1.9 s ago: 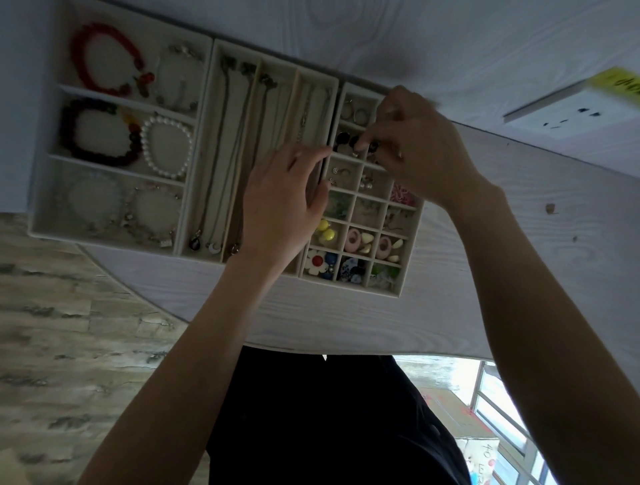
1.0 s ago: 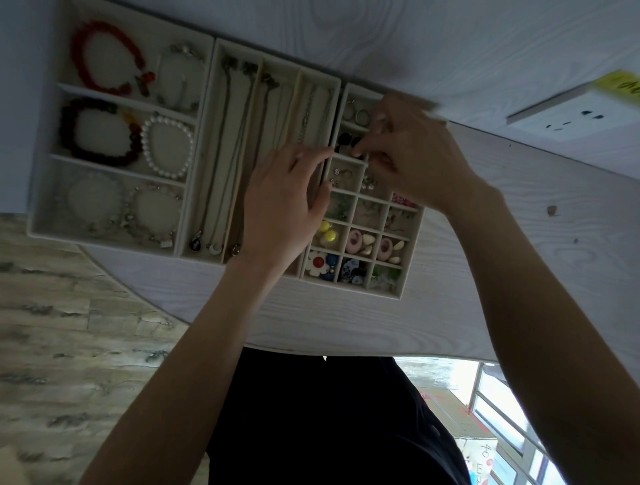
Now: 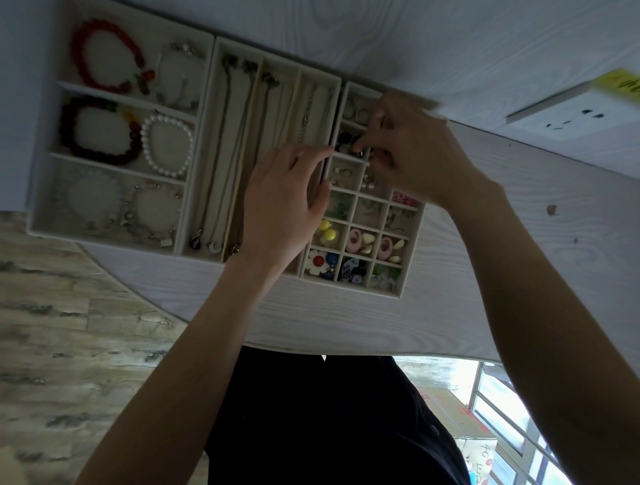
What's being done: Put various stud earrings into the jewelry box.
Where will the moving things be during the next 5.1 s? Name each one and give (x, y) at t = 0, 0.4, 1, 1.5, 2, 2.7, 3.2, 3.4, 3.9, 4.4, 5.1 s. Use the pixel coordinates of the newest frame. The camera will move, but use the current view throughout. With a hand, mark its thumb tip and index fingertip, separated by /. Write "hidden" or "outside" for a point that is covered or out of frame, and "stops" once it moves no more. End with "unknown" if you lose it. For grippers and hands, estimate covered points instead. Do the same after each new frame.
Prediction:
small gold stud earring: (551, 210) (551, 210) (551, 210) (551, 210) (551, 210) (551, 210) (551, 210) (551, 210) (551, 210) (551, 210) (513, 213)
left hand: (327, 175)/(326, 147) (327, 176)/(325, 149) (327, 176)/(326, 148) (328, 176)/(324, 147) (326, 177)/(326, 148) (328, 176)/(326, 147) (328, 175)/(325, 147) (328, 177)/(324, 148) (329, 178)/(325, 150) (330, 179)/(327, 150) (438, 230)/(439, 185)
right hand: (375, 149)/(357, 141) (377, 148)/(361, 142) (374, 148)/(365, 142) (356, 140)/(355, 137) (359, 154)/(356, 147) (364, 151)/(359, 150) (363, 150)/(358, 147) (362, 151)/(355, 150) (362, 148)/(355, 147) (380, 128)/(370, 122) (558, 223)/(559, 208)

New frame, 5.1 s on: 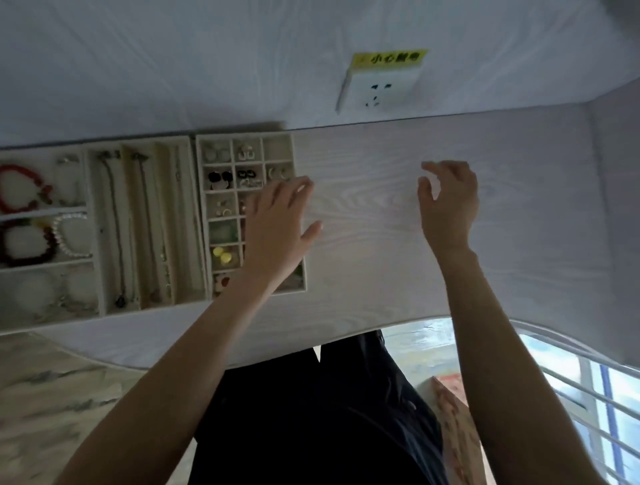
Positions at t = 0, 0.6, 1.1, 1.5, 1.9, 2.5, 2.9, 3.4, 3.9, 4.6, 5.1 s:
small gold stud earring: (387, 182) (366, 194) (318, 196) (316, 192) (277, 156) (270, 137) (264, 145) (272, 150) (267, 146) stops
left hand: (319, 221)/(306, 184) (307, 209)/(298, 179) (198, 214)/(184, 191) (202, 209)/(195, 190) (199, 209)/(190, 185) (200, 211)/(191, 186) (202, 210)/(193, 186) (201, 210)/(192, 186) (201, 210)/(193, 186) (203, 210)/(195, 186) (173, 195)/(173, 181)
right hand: (426, 177)/(426, 164) (369, 194)/(368, 193) (318, 200)/(316, 188) (321, 192)/(320, 177) (287, 156)/(280, 149) (280, 135)/(277, 134) (274, 136)/(268, 137) (279, 136)/(280, 133) (276, 136)/(273, 133) (289, 152)/(290, 143) (282, 168)/(287, 155)

